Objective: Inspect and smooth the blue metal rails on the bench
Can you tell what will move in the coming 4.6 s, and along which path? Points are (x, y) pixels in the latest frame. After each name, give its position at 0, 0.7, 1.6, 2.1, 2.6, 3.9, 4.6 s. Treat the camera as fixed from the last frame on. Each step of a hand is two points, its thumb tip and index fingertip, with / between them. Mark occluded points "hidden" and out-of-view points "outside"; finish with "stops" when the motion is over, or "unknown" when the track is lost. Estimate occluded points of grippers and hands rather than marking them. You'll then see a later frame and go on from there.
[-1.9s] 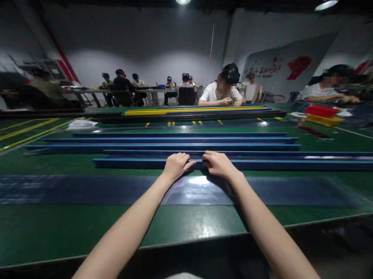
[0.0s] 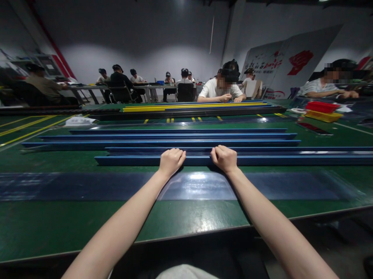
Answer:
left hand: (185, 152)/(181, 159) (185, 152)/(181, 159) (186, 152)/(182, 159) (194, 162)/(187, 157) stops
right hand: (213, 149)/(216, 156) (208, 148)/(211, 157) (209, 148)/(212, 157) (215, 147)/(217, 156) (210, 150)/(214, 157) (203, 160)/(203, 156) (202, 160)/(202, 157)

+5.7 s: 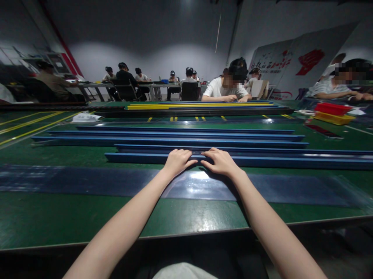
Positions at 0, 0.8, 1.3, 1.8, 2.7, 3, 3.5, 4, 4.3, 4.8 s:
left hand: (197, 162)/(190, 158) (197, 161)/(190, 158) (197, 161)/(190, 158) (197, 161)/(188, 156) (197, 161)/(189, 158) (198, 161)/(188, 157) (198, 161)/(189, 158) (197, 158)/(190, 158) (197, 159)/(189, 158) (188, 162)/(181, 159)
right hand: (202, 162)/(202, 157) (202, 161)/(203, 158) (205, 158)/(207, 157) (206, 159)/(208, 158) (204, 160)/(206, 160) (204, 159)/(206, 158) (205, 159)/(208, 160) (209, 159)/(211, 160) (215, 159)/(219, 160) (207, 159)/(211, 159)

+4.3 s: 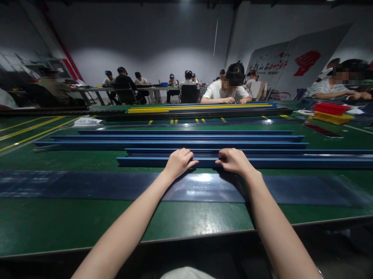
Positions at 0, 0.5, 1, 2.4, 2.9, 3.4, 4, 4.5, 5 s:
left hand: (198, 161)/(191, 160) (190, 164)/(183, 162) (190, 164)/(182, 160) (192, 165)/(188, 160) stops
right hand: (217, 161)/(221, 162) (208, 161)/(213, 161) (205, 161)/(209, 161) (211, 159)/(213, 158) (207, 162)/(208, 159) (205, 165)/(204, 159) (205, 164)/(206, 162) stops

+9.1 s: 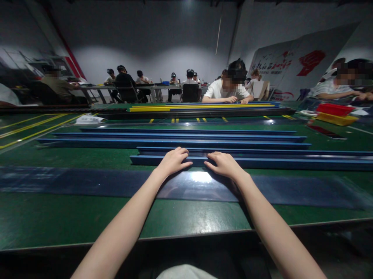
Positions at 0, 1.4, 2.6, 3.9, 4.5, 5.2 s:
long blue metal channel rail: (253, 160) (259, 159) (259, 159) (262, 159) stops

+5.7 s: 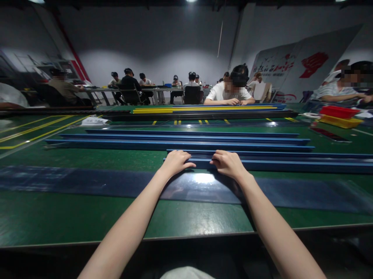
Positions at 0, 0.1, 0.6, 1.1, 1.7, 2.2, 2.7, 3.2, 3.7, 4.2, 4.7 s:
left hand: (196, 165)/(190, 160) (196, 165)/(190, 160) (195, 161)/(189, 160) (193, 158)/(186, 160) (186, 152)/(183, 157) (186, 152)/(182, 157) (185, 152)/(182, 157) (188, 154)/(185, 160) (194, 158)/(189, 163) (195, 162)/(189, 163) (196, 162)/(194, 155)

